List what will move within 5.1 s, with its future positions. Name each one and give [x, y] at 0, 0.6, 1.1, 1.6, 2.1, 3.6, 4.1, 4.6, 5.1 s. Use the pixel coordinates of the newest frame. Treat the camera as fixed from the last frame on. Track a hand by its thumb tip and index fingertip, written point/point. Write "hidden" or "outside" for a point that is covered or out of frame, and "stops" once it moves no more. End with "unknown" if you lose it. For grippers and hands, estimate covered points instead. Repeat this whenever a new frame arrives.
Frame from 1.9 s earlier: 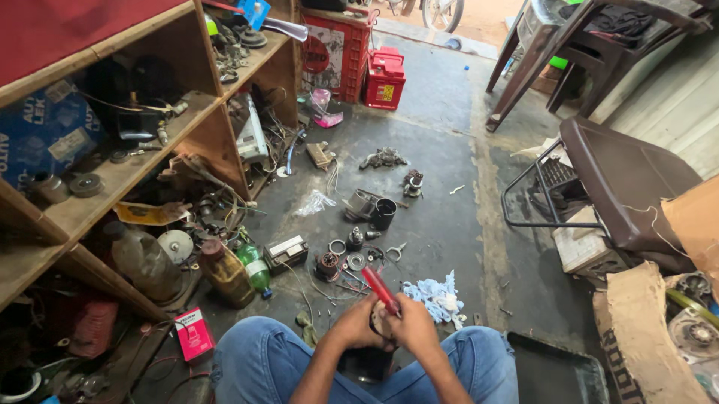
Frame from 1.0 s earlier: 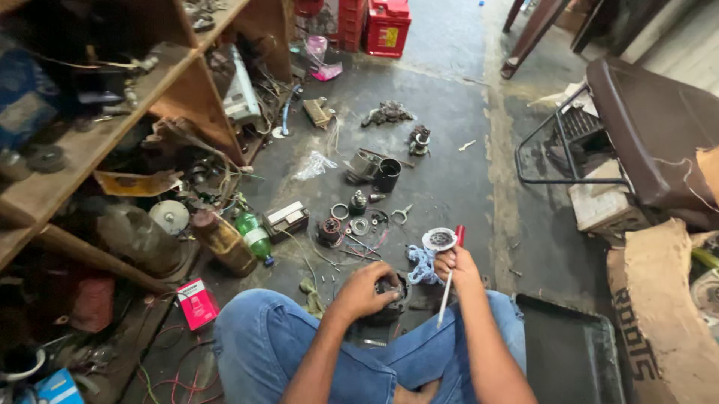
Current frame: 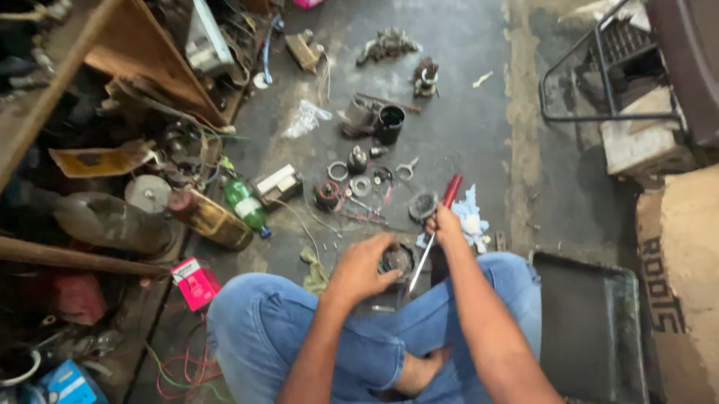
red-handled screwdriver: [436, 228] [449, 229] [473, 214] stops
black cylindrical motor housing: [392, 269] [394, 258] [393, 252] [393, 256] [398, 250] [398, 254] [398, 250] [392, 250] [392, 248]
left hand: [399, 274]/[393, 248] [394, 261]/[394, 239] [390, 251]/[393, 233] [389, 248]/[393, 233] [390, 245]/[393, 230] [390, 245]/[393, 230] [394, 247]/[394, 231] [388, 278]/[389, 225] [396, 273]/[388, 218]
right hand: [430, 187]/[434, 202] [452, 195]/[468, 190] [413, 217]/[416, 200] [405, 254]/[403, 230] [402, 253]/[404, 232] [404, 269]/[407, 227] [390, 264]/[411, 219] [385, 263]/[403, 215] [381, 256]/[398, 219]

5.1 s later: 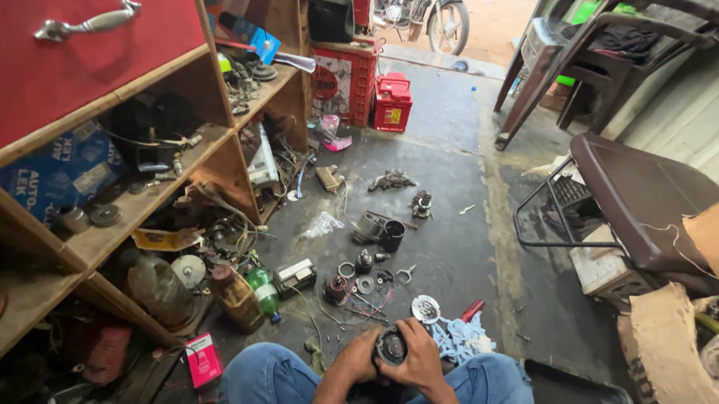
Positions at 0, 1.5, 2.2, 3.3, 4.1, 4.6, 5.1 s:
red-handled screwdriver: [464, 319] [464, 319] [465, 320] [516, 310] [518, 348] [506, 351] [494, 344]
black cylindrical motor housing: [390, 352] [397, 329] [414, 355] [410, 355] stops
left hand: [393, 382]/[387, 322] [420, 357]/[397, 316] [430, 380]/[410, 330] [415, 379]/[406, 325] [418, 381]/[404, 325] [423, 377]/[404, 324] [422, 377]/[402, 325]
right hand: [378, 360]/[396, 322] [433, 285]/[424, 284] [435, 320]/[447, 314] [519, 295]/[517, 286] [553, 321]/[581, 304] [548, 343]/[559, 330] [532, 333]/[547, 321]

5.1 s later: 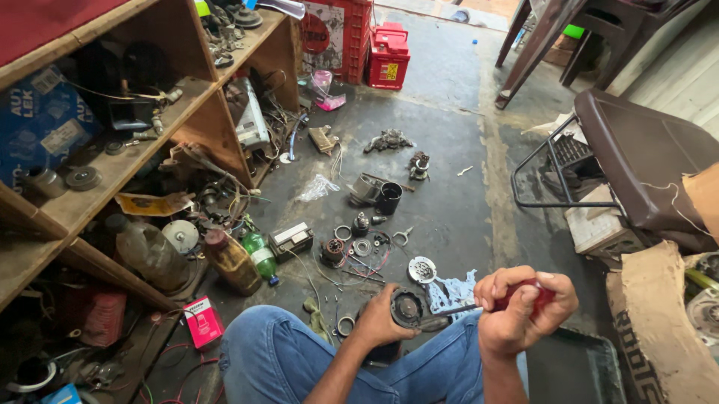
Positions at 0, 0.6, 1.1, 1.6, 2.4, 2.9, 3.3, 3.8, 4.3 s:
red-handled screwdriver: [492, 303] [515, 316] [495, 309] [498, 307] [471, 297] [490, 313] [490, 303] [474, 295] [472, 293]
right hand: [530, 291]/[545, 280] [574, 306]/[584, 300] [536, 291]/[549, 283] [536, 291]/[553, 281] [493, 275]/[513, 259] [562, 319]/[547, 295] [546, 283]/[546, 270] [532, 259]/[517, 255] [517, 259]/[500, 272]

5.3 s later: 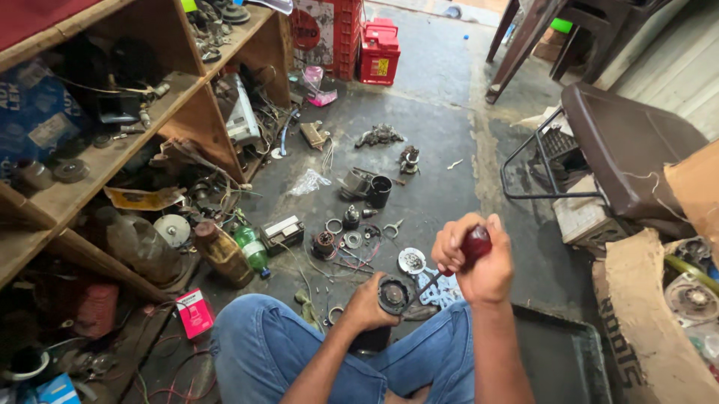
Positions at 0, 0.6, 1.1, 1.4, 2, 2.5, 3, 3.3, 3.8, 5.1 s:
right hand: [500, 215]/[462, 240] [488, 215]/[455, 224] [497, 235]/[456, 240] [491, 232]/[458, 235] [499, 220]/[456, 240] [494, 219]/[452, 243] [498, 226]/[464, 239] [490, 227]/[460, 237] [488, 222]/[453, 237] [489, 235]/[459, 233]

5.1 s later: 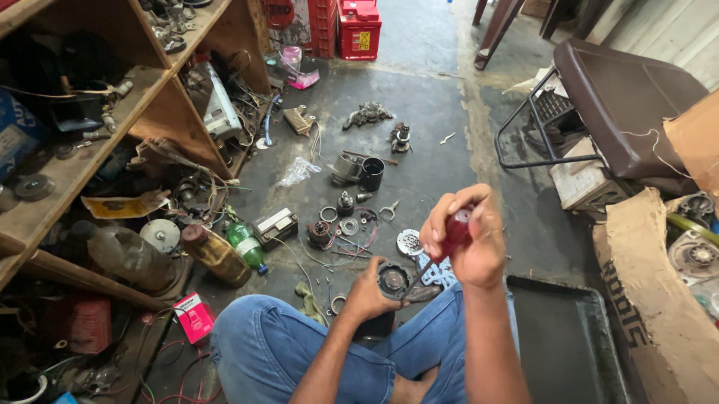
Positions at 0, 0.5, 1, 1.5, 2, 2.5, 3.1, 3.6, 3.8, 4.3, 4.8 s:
red-handled screwdriver: [438, 254] [437, 254] [441, 253] [448, 258] [460, 267] [458, 270] [479, 268] [476, 268] [479, 270] [495, 265] [488, 275]
right hand: [488, 213]/[456, 214] [489, 206]/[451, 223] [501, 196]/[456, 216] [515, 204]/[466, 218] [540, 232]/[489, 227] [552, 248]/[497, 241] [585, 220]/[522, 235] [587, 224]/[522, 225] [587, 229]/[519, 246] [461, 248]/[464, 258] [459, 283]/[464, 269]

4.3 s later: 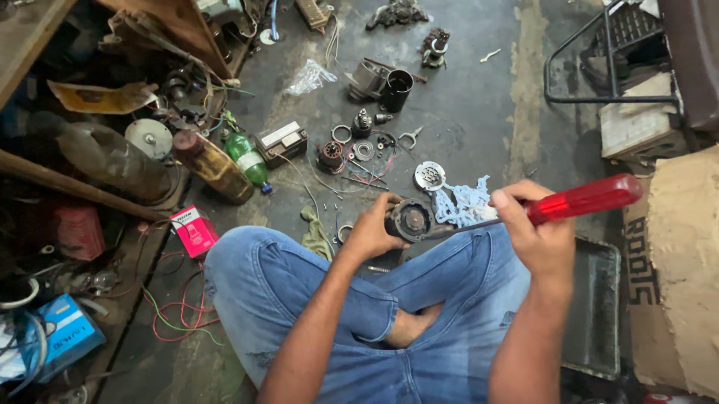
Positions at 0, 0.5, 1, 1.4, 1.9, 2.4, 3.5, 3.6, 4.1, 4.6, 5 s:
red-handled screwdriver: [528, 214] [517, 223] [511, 225] [505, 209] [496, 203] [499, 217] [515, 205] [516, 205] [526, 210] [523, 210] [517, 219]
right hand: [493, 191]/[493, 202] [481, 227]/[490, 214] [476, 222]/[484, 210] [474, 219]/[479, 212] [465, 220]/[474, 210] [460, 218]/[468, 204] [466, 213]/[475, 213] [474, 205]/[477, 202] [480, 208]/[486, 210] [473, 217]/[479, 212] [469, 226]/[483, 216]

